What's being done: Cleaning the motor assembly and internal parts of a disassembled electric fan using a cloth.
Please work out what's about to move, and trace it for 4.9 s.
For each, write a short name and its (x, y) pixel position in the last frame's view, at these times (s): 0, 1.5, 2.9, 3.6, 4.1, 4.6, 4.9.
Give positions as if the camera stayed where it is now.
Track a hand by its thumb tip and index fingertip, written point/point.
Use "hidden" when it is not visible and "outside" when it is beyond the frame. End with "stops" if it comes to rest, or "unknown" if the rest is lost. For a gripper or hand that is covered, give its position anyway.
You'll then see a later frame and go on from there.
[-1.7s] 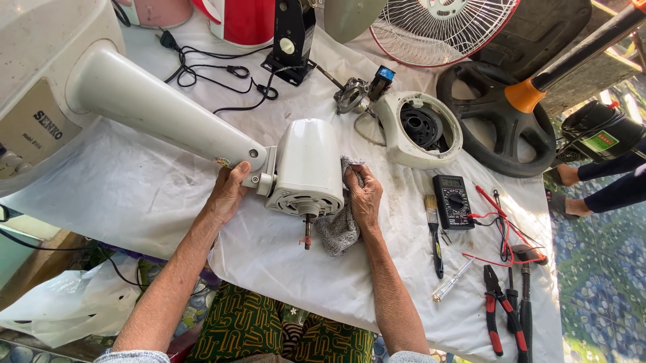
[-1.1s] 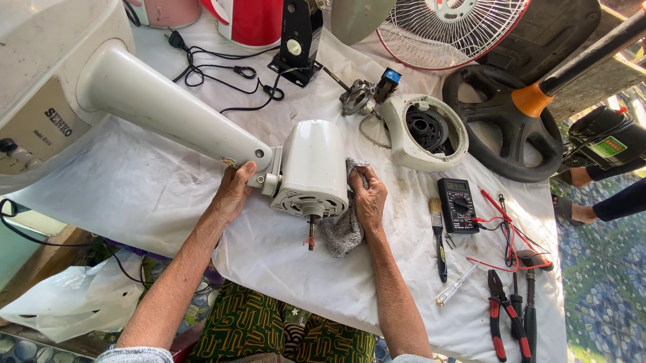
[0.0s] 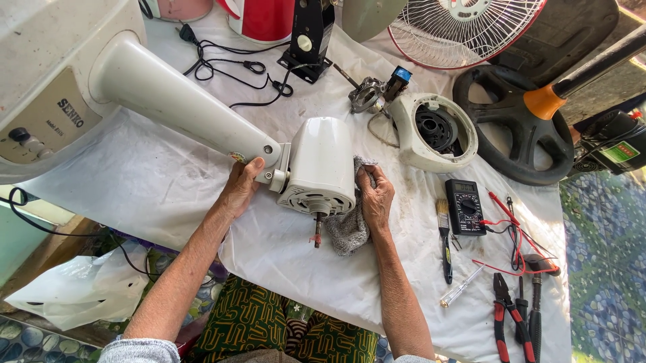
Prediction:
gray cleaning cloth: (349, 225) (347, 225) (349, 226) (349, 225) (348, 223) (343, 186) (320, 162)
right hand: (357, 170)/(355, 169) (356, 169)/(354, 169) (356, 170)/(355, 170) (357, 169)/(355, 169) (356, 170)/(354, 171) (326, 153)/(329, 153) (302, 153)/(308, 152)

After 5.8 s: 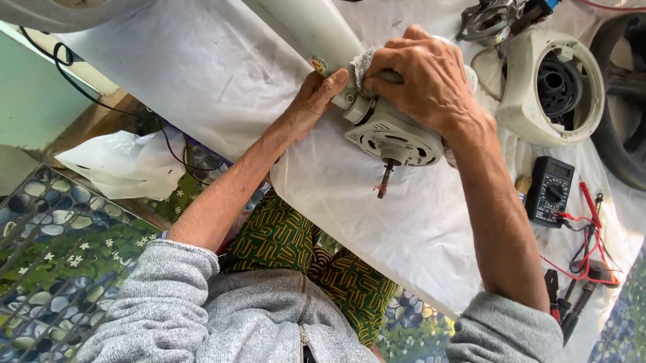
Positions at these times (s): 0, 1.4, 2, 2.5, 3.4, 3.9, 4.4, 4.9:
gray cleaning cloth: (414, 86) (433, 110) (445, 106) (452, 117) (454, 119) (455, 123) (512, 130) (457, 163)
left hand: (342, 78)/(337, 88) (343, 81)/(347, 73) (345, 69)/(340, 61) (348, 70)/(338, 63) (346, 72)/(339, 62) (348, 67)/(343, 63) (350, 72)/(339, 67) (340, 72)/(335, 67)
right hand: (366, 80)/(374, 84) (344, 94)/(339, 78) (346, 97)/(349, 84) (348, 98)/(346, 84) (344, 100)/(346, 86) (346, 96)/(350, 81) (457, 88)/(465, 85) (445, 122)/(449, 122)

